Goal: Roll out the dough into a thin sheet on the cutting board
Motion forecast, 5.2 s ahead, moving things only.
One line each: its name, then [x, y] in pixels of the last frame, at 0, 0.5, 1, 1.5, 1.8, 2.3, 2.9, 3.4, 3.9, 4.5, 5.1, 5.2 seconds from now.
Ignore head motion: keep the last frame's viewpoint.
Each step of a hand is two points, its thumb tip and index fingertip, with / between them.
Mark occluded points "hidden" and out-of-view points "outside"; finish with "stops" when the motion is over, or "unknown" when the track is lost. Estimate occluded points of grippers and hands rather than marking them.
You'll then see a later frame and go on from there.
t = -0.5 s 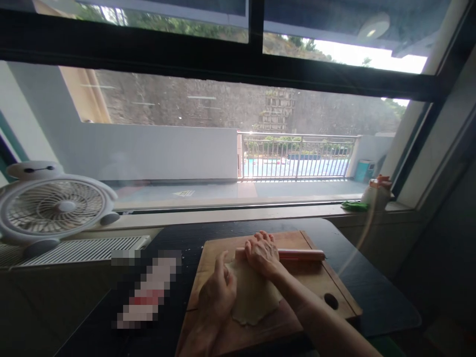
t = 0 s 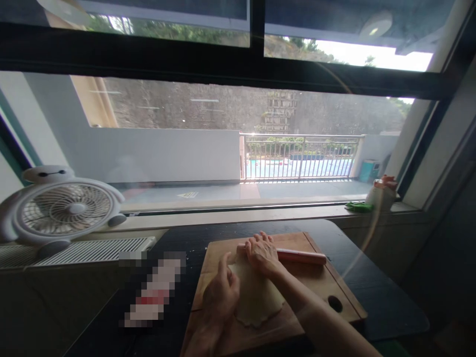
pale dough sheet: [257, 297] [257, 292] [258, 293] [256, 296] [256, 295] [256, 295] [260, 278] [255, 292] [253, 298] [253, 293] stops
wooden rolling pin: [282, 255] [280, 248] [280, 254] [277, 254] [274, 250] [275, 251] [309, 247] [285, 259] [278, 257] [274, 253] stops
left hand: [233, 275]/[229, 255] [232, 275]/[229, 255] [232, 275]/[229, 255] [232, 276]/[228, 255] [232, 276]/[228, 255] [233, 276]/[229, 255] [251, 243]/[248, 234] [230, 272]/[226, 255] [228, 275]/[224, 255] stops
right hand: [248, 244]/[250, 246] [248, 236]/[251, 243] [249, 239]/[250, 246] [242, 246]/[242, 250] [241, 243]/[242, 247] [243, 248]/[244, 245] [280, 230]/[282, 236] [254, 241]/[256, 249] [247, 253]/[246, 256] [244, 248]/[243, 249] [244, 247]/[245, 245] [244, 251]/[243, 245]

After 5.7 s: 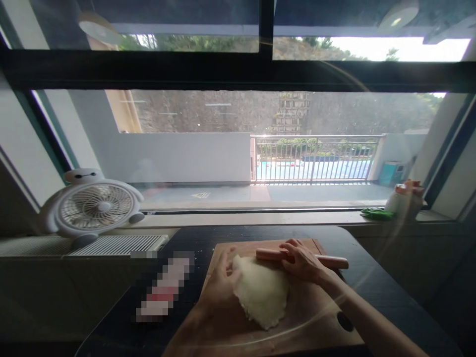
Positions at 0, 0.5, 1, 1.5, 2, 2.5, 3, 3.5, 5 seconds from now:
pale dough sheet: [262, 291] [257, 286] [255, 287] [260, 284] [254, 282] [255, 286] [250, 289] stops
wooden rolling pin: [301, 259] [272, 247] [258, 244] [272, 244] [295, 255] [286, 259] [282, 257] [277, 265] [286, 271]
left hand: [237, 270]/[235, 249] [238, 281]/[241, 270] [238, 283]/[239, 274] [267, 318]/[265, 279] [245, 287]/[249, 281] [244, 268]/[233, 266] [245, 264]/[242, 259] [239, 269]/[242, 270] [245, 268]/[253, 262]
right hand: [285, 260]/[279, 249] [259, 248]/[253, 241] [248, 245]/[242, 243] [260, 242]/[262, 244] [283, 255]/[276, 246] [274, 257]/[267, 248] [277, 261]/[269, 247] [276, 266]/[267, 251] [281, 274]/[274, 260]

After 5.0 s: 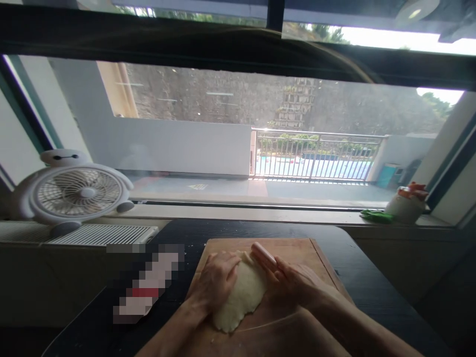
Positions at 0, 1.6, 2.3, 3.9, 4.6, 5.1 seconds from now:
pale dough sheet: [240, 292] [234, 289] [230, 290] [231, 293] [231, 293] [239, 295]
wooden rolling pin: [281, 272] [293, 270] [293, 270] [293, 270] [293, 270] [297, 267]
left hand: [237, 266]/[246, 260] [249, 248]/[252, 249] [250, 250]/[254, 253] [251, 254]/[252, 257] [250, 251]/[249, 263] [249, 252]/[247, 257]

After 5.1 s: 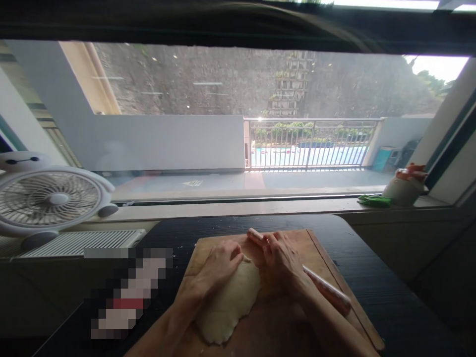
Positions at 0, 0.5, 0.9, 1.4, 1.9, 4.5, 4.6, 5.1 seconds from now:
pale dough sheet: [231, 299] [229, 293] [225, 297] [226, 297] [235, 297] [235, 311] stops
wooden rolling pin: [293, 265] [280, 262] [275, 270] [280, 271] [314, 276] hidden [282, 270] [274, 256]
left hand: [241, 252]/[239, 257] [219, 304]/[226, 280] [215, 308]/[223, 285] [220, 275]/[218, 268] [231, 255]/[226, 263] [211, 294]/[216, 291] stops
right hand: [266, 243]/[263, 242] [246, 246]/[249, 251] [234, 244]/[235, 250] [241, 246]/[243, 246] [270, 245]/[272, 246] unknown

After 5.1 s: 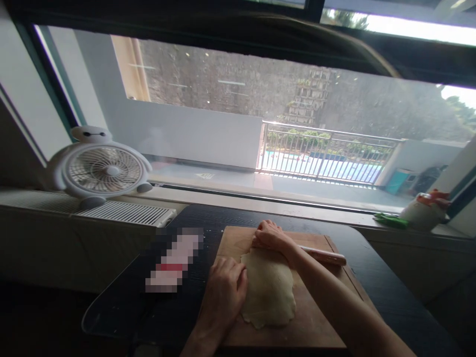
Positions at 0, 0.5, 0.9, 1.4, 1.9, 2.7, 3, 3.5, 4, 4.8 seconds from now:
pale dough sheet: [266, 288] [267, 290] [273, 287] [260, 276] [261, 276] [264, 275] [264, 276] [262, 275] [264, 275] [260, 275]
wooden rolling pin: [299, 251] [305, 252] [316, 254] [317, 252] [309, 254] [307, 246] [310, 252] [307, 244] [307, 247] [306, 234]
left hand: [245, 272]/[249, 273] [246, 265]/[237, 273] [251, 266]/[255, 263] [254, 247]/[255, 241] [251, 263]/[254, 254] [251, 266]/[254, 256] [252, 265]/[254, 255] [252, 266]/[254, 256] [252, 266]/[255, 256] [247, 257]/[238, 255]
right hand: [259, 233]/[260, 234] [268, 225]/[269, 232] [288, 231]/[290, 243] [293, 233]/[294, 243] [261, 239]/[259, 233] [261, 229]/[257, 222] [262, 238]/[259, 230] [260, 222]/[258, 218] [261, 227]/[260, 225] [273, 222]/[272, 229]

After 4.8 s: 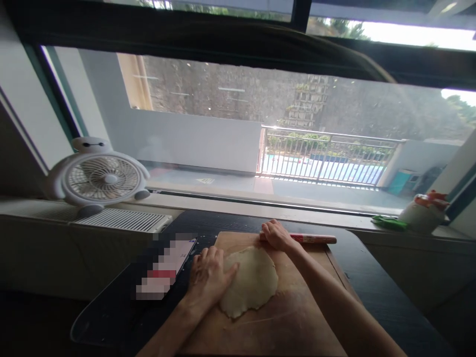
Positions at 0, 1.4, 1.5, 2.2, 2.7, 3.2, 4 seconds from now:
wooden rolling pin: [298, 238] [310, 252] [309, 251] [308, 249] [303, 244] [312, 253] [324, 253]
left hand: [237, 262]/[228, 260] [267, 270]/[269, 261] [267, 271]/[268, 261] [265, 270]/[267, 260] [265, 270]/[267, 260] [271, 263]/[271, 263] [283, 269]/[277, 265]
right hand: [265, 226]/[265, 233] [279, 234]/[281, 240] [279, 234]/[281, 239] [278, 235]/[278, 233] [277, 227]/[274, 224] [290, 242]/[285, 235] [302, 244]/[300, 249]

